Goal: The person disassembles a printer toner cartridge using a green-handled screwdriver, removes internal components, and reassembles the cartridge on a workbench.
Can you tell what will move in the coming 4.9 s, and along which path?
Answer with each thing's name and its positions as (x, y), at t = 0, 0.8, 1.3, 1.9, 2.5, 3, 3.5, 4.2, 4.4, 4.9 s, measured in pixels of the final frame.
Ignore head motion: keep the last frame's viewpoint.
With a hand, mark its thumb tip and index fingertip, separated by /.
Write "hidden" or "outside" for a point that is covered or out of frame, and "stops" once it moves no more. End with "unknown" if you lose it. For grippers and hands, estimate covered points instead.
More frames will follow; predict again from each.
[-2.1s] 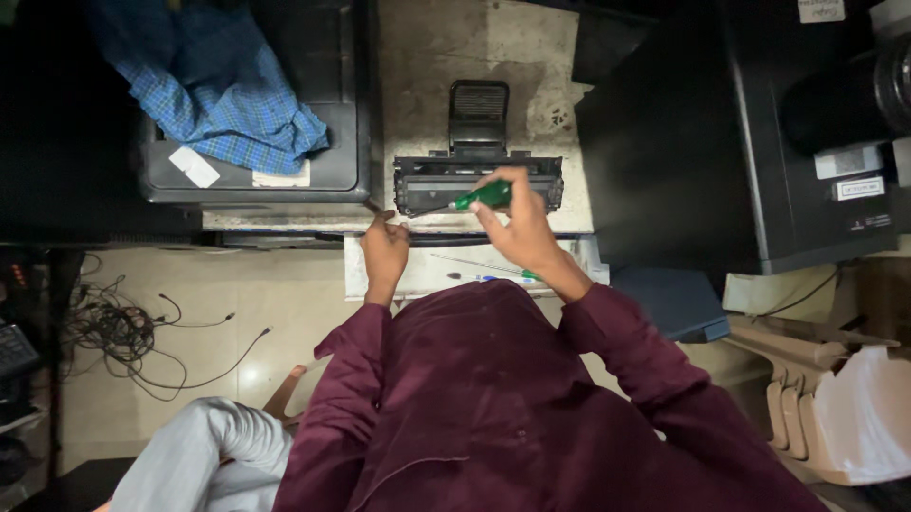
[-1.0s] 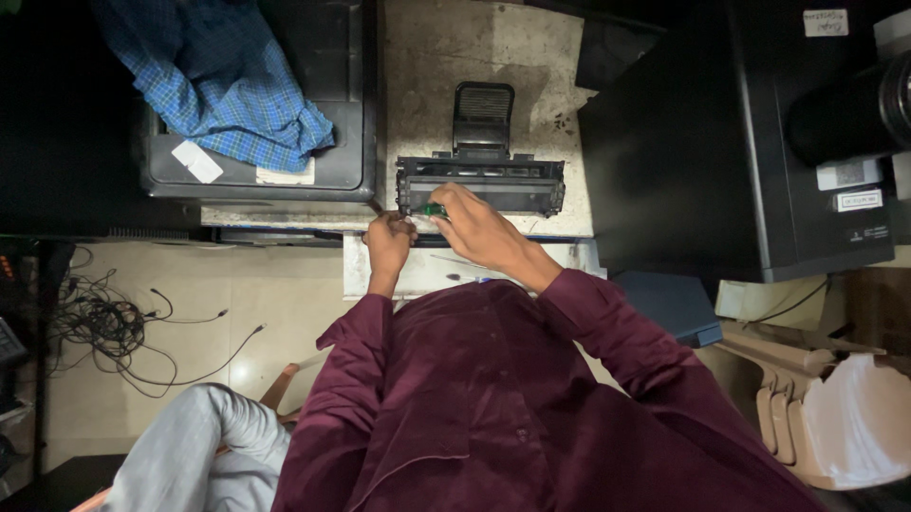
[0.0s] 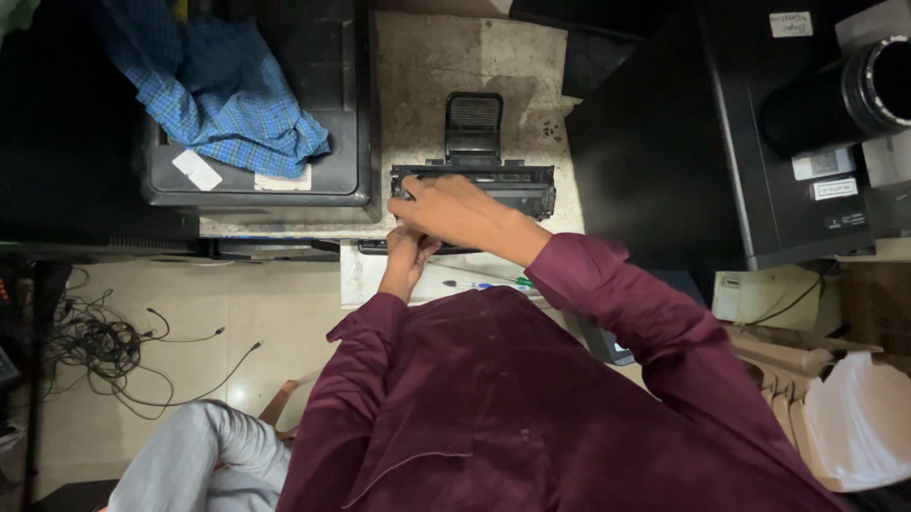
left hand: (420, 220)/(426, 220) (486, 225)/(484, 198) (483, 206)/(482, 174) (486, 196)/(485, 160) (479, 190)/(482, 160) (485, 211)/(485, 166) (489, 201)/(487, 160) (488, 204)/(487, 157) (484, 221)/(487, 157) (483, 220)/(489, 156)
right hand: (409, 229)/(401, 209) (426, 216)/(401, 204) (413, 217)/(389, 203) (411, 229)/(395, 211) (399, 239)/(384, 213) (391, 226)/(377, 207) (402, 227)/(387, 208) (390, 224)/(379, 202) (380, 232)/(382, 206) (371, 227)/(377, 212)

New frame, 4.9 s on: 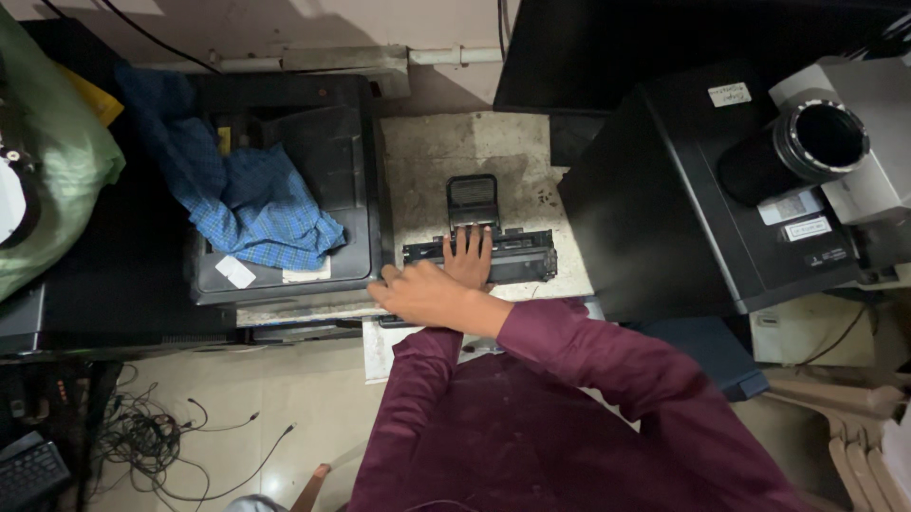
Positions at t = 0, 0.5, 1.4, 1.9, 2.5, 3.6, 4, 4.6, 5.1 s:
left hand: (489, 286)/(486, 229) (489, 276)/(486, 226) (482, 255)/(482, 227) (484, 255)/(483, 226) (484, 253)/(483, 226) (484, 260)/(483, 229) (483, 258)/(482, 229) (485, 266)/(484, 231) (488, 269)/(485, 230)
right hand: (383, 302)/(388, 288) (407, 297)/(389, 285) (402, 286)/(393, 269) (410, 291)/(389, 277) (393, 297)/(388, 279) (419, 288)/(399, 278) (399, 304)/(396, 282) (388, 298)/(396, 277) (414, 295)/(394, 280)

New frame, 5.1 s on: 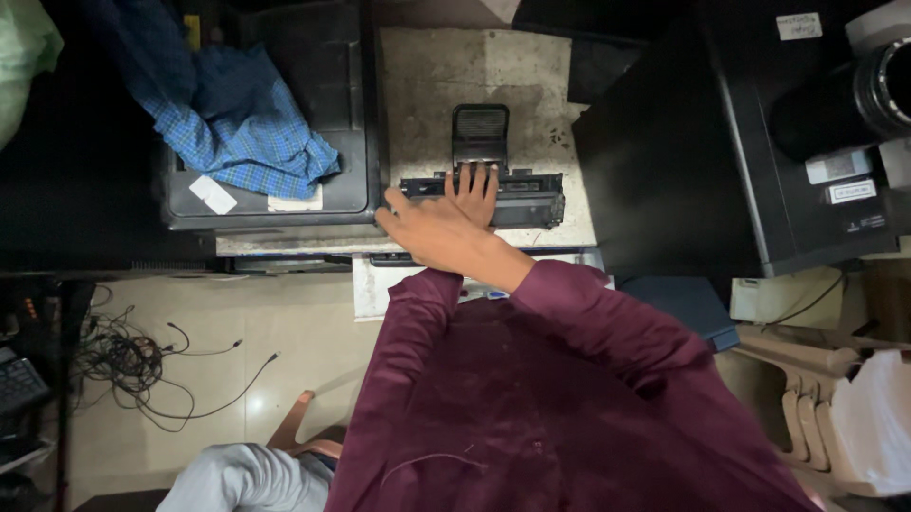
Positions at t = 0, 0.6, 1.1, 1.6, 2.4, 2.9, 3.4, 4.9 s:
large green-handled screwdriver: hidden hidden hidden (452, 220) (618, 231) (603, 303) (509, 273) (507, 265)
left hand: (493, 209)/(494, 166) (487, 228)/(491, 171) (488, 226)/(495, 169) (501, 199)/(495, 156) (464, 146)/(437, 134) (461, 151)/(438, 145) (463, 146)/(440, 139) (462, 252)/(463, 186)
right hand: (417, 235)/(396, 217) (412, 232)/(394, 213) (386, 226)/(397, 207) (431, 224)/(446, 200) (604, 256)/(615, 256) (598, 314)/(603, 302) (521, 285)/(511, 271) (568, 221)/(559, 204)

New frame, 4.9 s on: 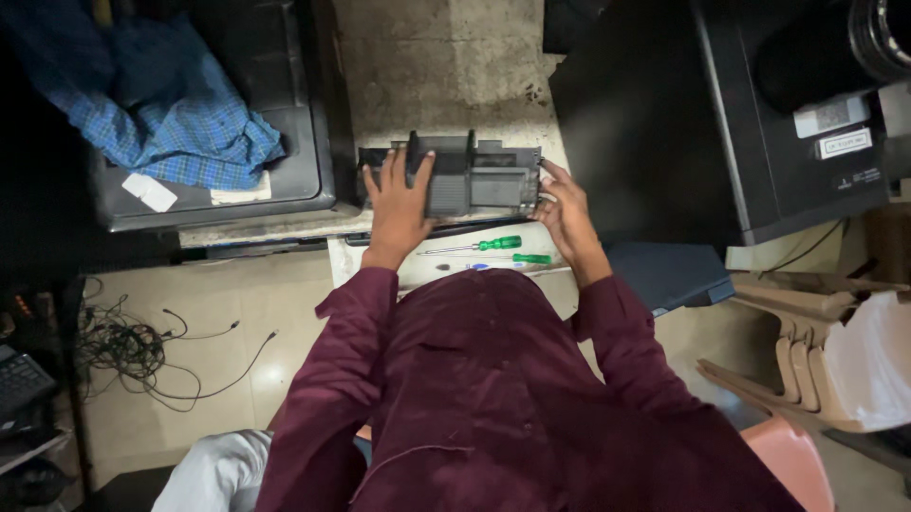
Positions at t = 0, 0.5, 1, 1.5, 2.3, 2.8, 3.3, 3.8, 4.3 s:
black toner cartridge: (450, 179) (428, 207) (401, 215) (415, 193) (435, 179) (437, 166) stops
large green-handled screwdriver: (481, 246) (481, 246) (481, 246) (481, 246) (481, 246) (480, 241) (524, 249) (447, 226) (386, 242)
left hand: (436, 224)/(429, 153) (446, 225)/(411, 179) (420, 230)/(383, 193) (428, 212)/(390, 165) (472, 217)/(463, 166) (477, 195)/(491, 170) (483, 215)/(501, 166) (447, 215)/(451, 221) (409, 241)/(418, 247)
right hand: (549, 182)/(539, 163) (495, 248)/(494, 216) (494, 193)/(491, 183) (530, 127)/(530, 117) (493, 254)/(492, 246) (495, 250)/(487, 238) (540, 264)/(541, 251) (513, 182)/(515, 180) (525, 87)/(520, 80)

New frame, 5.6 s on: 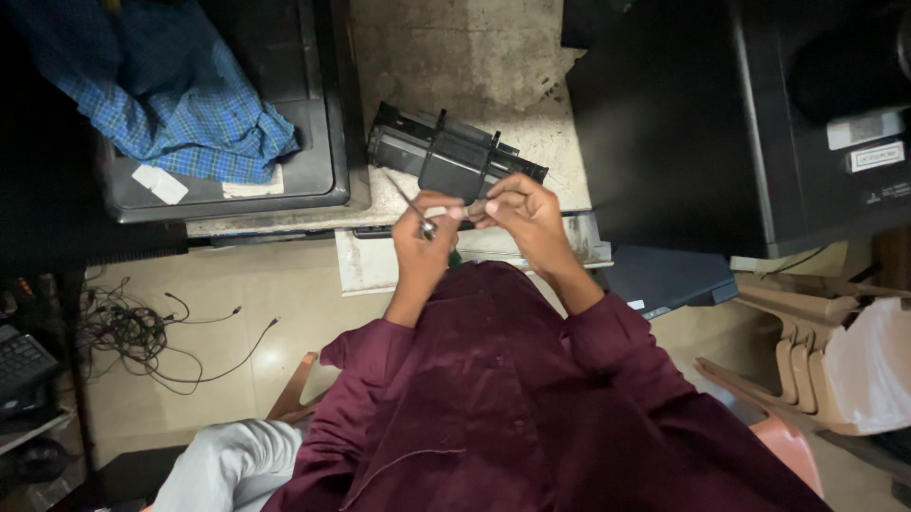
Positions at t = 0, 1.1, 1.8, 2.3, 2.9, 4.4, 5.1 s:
black toner cartridge: (455, 159) (455, 159) (455, 159) (455, 159) (463, 153) (462, 182) (465, 186)
large green-handled screwdriver: (428, 228) (511, 206) (527, 204) (542, 204) (601, 208) (630, 257) (624, 252)
small screw: (471, 210) (388, 182) (407, 179) (427, 173) (484, 155) (510, 215) (506, 208)
left hand: (457, 211)/(456, 206) (377, 182)/(380, 176) (404, 184)/(404, 173) (423, 181)/(422, 169) (502, 196)/(531, 157) (470, 210)/(447, 155) (476, 215)/(452, 159)
right hand: (484, 209)/(486, 199) (551, 217)/(561, 204) (572, 206)/(571, 198) (586, 207)/(585, 202) (647, 222)/(649, 215) (666, 272)/(691, 270) (660, 266)/(682, 262)

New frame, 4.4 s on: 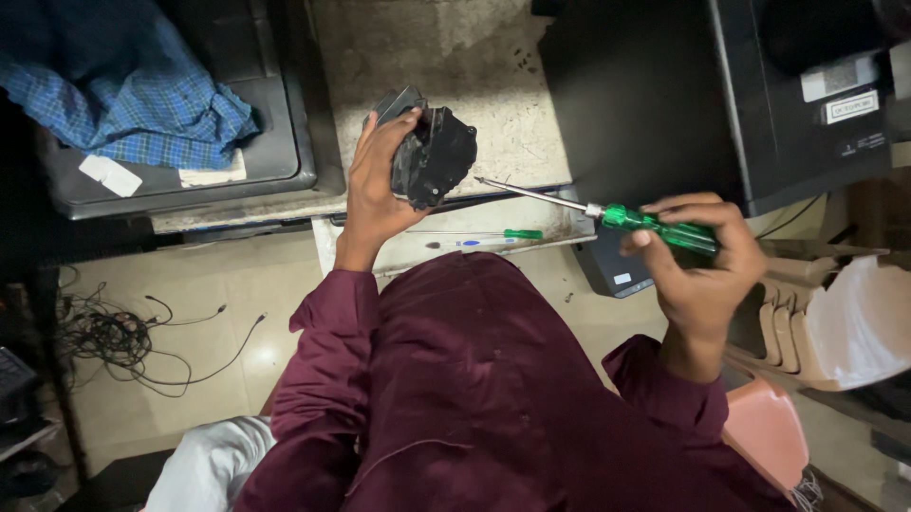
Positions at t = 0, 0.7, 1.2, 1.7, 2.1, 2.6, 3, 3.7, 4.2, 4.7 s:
black toner cartridge: (431, 151) (434, 155) (418, 168) (386, 171) (422, 166) (430, 159) (429, 159) (428, 160) (426, 151) (419, 145)
large green-handled screwdriver: (604, 213) (597, 209) (613, 212) (610, 221) (598, 225) (566, 246) (585, 210) (564, 200) (518, 164) (493, 178)
small screw: (480, 179) (476, 172) (485, 175) (475, 189) (464, 196) (434, 226) (467, 188) (453, 184) hidden hidden
left hand: (441, 180)/(411, 122) (448, 185)/(417, 125) (440, 205)/(401, 138) (414, 198)/(364, 141) (443, 202)/(404, 137) (442, 192)/(410, 128) (441, 192)/(412, 129) (444, 195)/(411, 129) (438, 182)/(407, 121) (435, 179)/(401, 116)
right hand: (640, 225)/(665, 222) (634, 220)/(656, 215) (652, 227)/(677, 222) (651, 235)/(677, 231) (635, 239)/(668, 234) (606, 266)/(650, 249) (619, 223)/(657, 211) (595, 207)/(625, 192) (545, 168)/(573, 140) (534, 205)/(518, 155)

